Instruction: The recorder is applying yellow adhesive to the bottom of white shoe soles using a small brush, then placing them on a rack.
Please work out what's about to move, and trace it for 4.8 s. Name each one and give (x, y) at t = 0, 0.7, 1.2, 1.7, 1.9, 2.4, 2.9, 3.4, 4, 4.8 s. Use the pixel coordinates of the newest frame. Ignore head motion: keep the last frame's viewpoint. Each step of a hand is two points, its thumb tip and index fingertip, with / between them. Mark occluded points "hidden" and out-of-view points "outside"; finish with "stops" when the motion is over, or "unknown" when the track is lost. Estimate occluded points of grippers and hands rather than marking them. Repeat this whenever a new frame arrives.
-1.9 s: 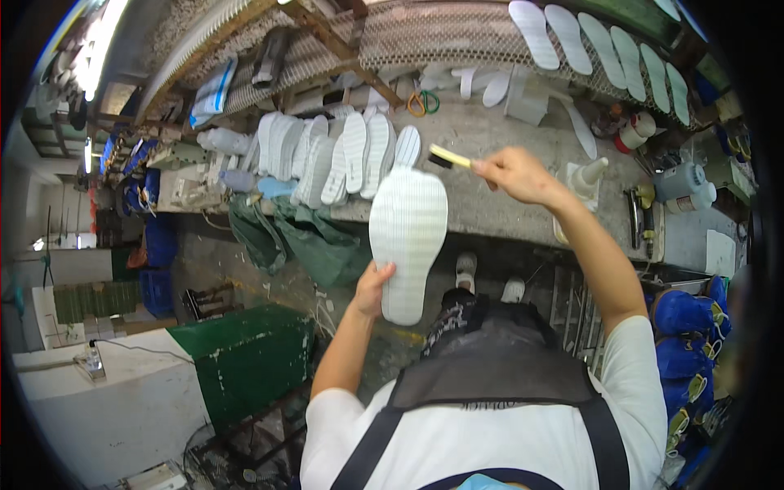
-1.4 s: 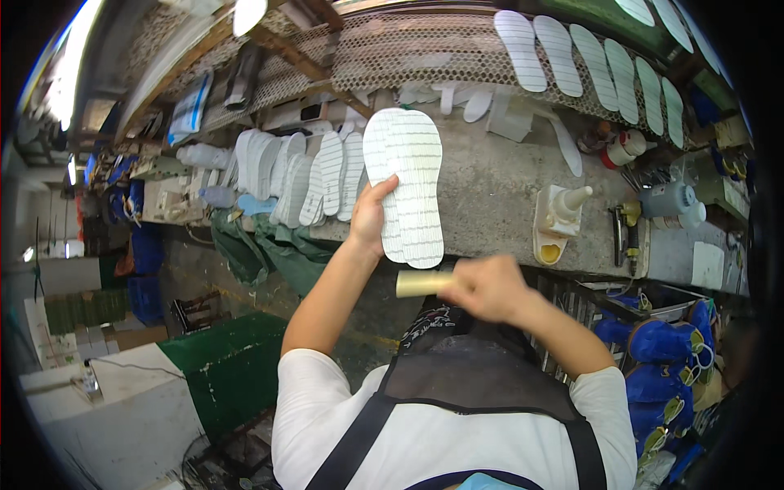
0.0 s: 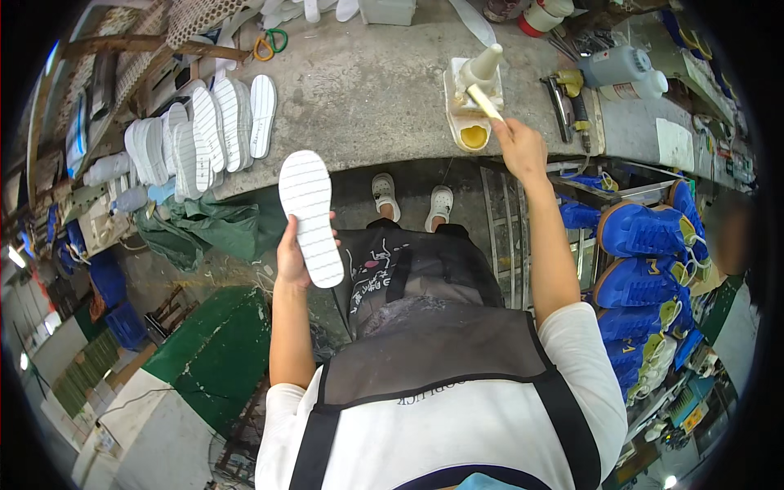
small yellow-handled brush: (485, 104) (455, 171) (348, 236) (287, 189) (288, 193) (277, 127) (273, 261) (267, 132) (499, 155) (352, 104)
white striped insole: (311, 218) (366, 268) (298, 227) (247, 248) (268, 259) (256, 258) (204, 217) (173, 150) (300, 116) (299, 195)
left hand: (288, 216)/(319, 206) (343, 272)/(366, 260) (275, 201)/(298, 184) (238, 234)/(263, 209) (263, 263)/(285, 237) (263, 260)/(275, 233) (204, 204)/(213, 183) (169, 134)/(186, 109) (275, 129)/(310, 112) (277, 202)/(303, 183)
right hand: (497, 129)/(508, 141) (472, 180)/(477, 200) (378, 295)/(393, 274) (315, 202)/(338, 200) (303, 185)/(330, 188) (291, 132)/(319, 125) (284, 256)/(297, 235) (272, 173)/(300, 164) (503, 165)/(505, 174) (387, 110)/(398, 113)

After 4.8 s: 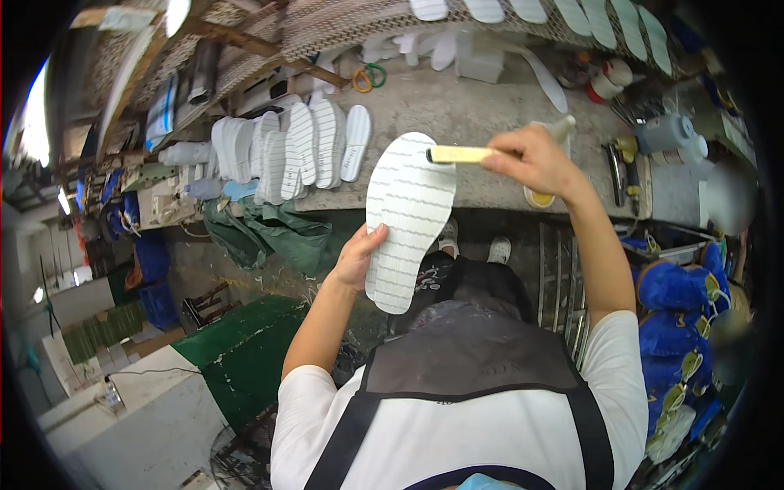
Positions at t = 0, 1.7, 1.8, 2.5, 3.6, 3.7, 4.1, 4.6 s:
small yellow-handled brush: (459, 154) (521, 207) (523, 206) (559, 207) (526, 213) (511, 221) (427, 338) (398, 272)
white striped insole: (408, 222) outside stops
white striped insole: hidden (294, 37) (287, 53) (417, 239) (416, 281) (424, 268) (390, 243) (365, 238)
left hand: (380, 224)/(401, 212) (272, 22)/(297, 22) (264, 45)/(290, 41) (395, 236)/(419, 235) (396, 288)/(417, 278) (402, 271)/(420, 262) (367, 230)/(385, 218) (341, 243)/(368, 225)
right hand: (489, 166)/(493, 169) (528, 225)/(531, 233) (524, 221)/(527, 229) (566, 218)/(570, 226) (542, 217)/(536, 233) (526, 227)/(521, 245) (452, 315)/(460, 302) (427, 276)/(435, 268)

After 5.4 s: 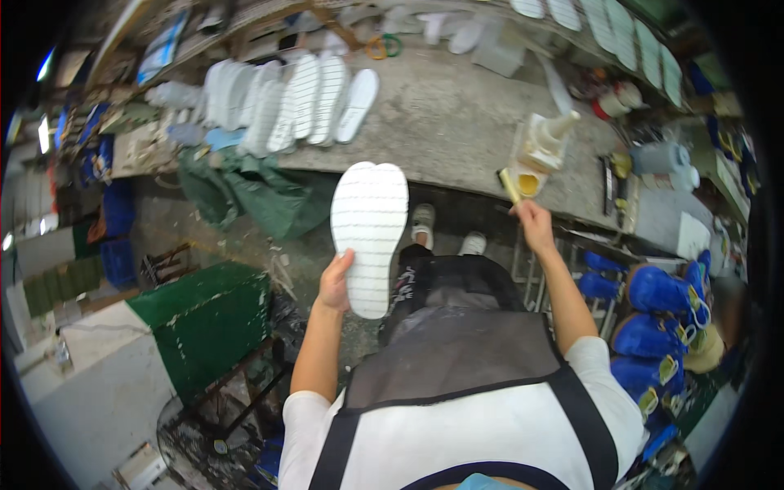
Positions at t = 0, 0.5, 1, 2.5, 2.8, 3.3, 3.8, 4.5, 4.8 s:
small yellow-handled brush: (510, 187) (518, 191) (404, 172) (367, 145) (385, 152) (376, 214) (515, 197) (517, 193) (469, 235)
white striped insole: (370, 238) (396, 259) (396, 221) (343, 224) (338, 190) (356, 94) outside stops
white striped insole: hidden hidden hidden hidden hidden hidden outside (373, 245) (422, 268)
left hand: (348, 251)/(368, 237) (371, 291)/(392, 258) (385, 230)/(397, 210) (315, 235)/(339, 214) (309, 196)/(331, 177) (329, 75)/(350, 70) outside (331, 234)/(368, 205) (391, 244)/(438, 236)
right hand: (516, 207)/(513, 212) (527, 206)/(525, 217) (433, 181)/(446, 179) (402, 154)/(420, 156) (413, 162)/(430, 163) (401, 214)/(419, 207) (518, 215)/(521, 229) (525, 204)/(526, 213) (493, 240)/(490, 245)

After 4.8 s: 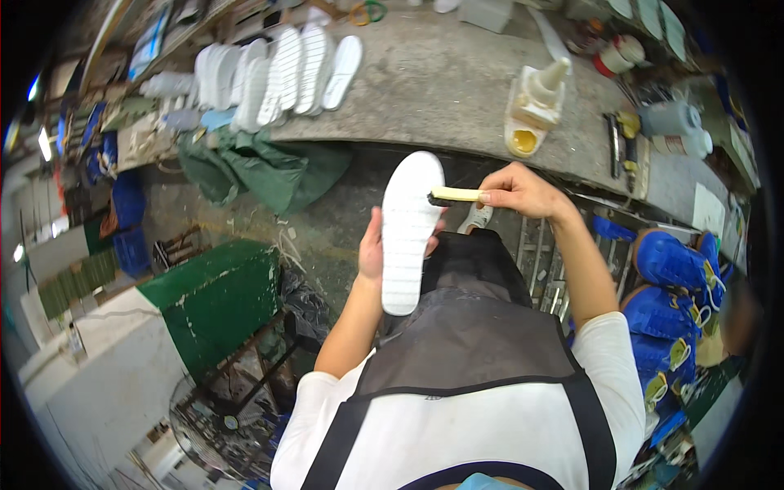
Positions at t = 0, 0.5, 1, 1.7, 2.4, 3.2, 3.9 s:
small yellow-handled brush: (457, 195) (325, 282) (280, 177) (360, 132) (337, 91) (325, 118) (322, 209)
white striped insole: (408, 232) (295, 194) (257, 174) (316, 166) (337, 188) (324, 210) (318, 194)
left hand: (372, 207)/(425, 197) (255, 175)/(287, 142) (223, 161)/(239, 130) (286, 146)/(312, 130) (294, 178)/(340, 157) (290, 195)/(331, 178) (263, 185)/(312, 156)
right hand: (482, 199)/(481, 205) (345, 277)/(358, 268) (290, 182)/(306, 175) (377, 145)/(397, 156) (365, 83)/(380, 70) (347, 115)/(383, 110) (341, 203)/(366, 191)

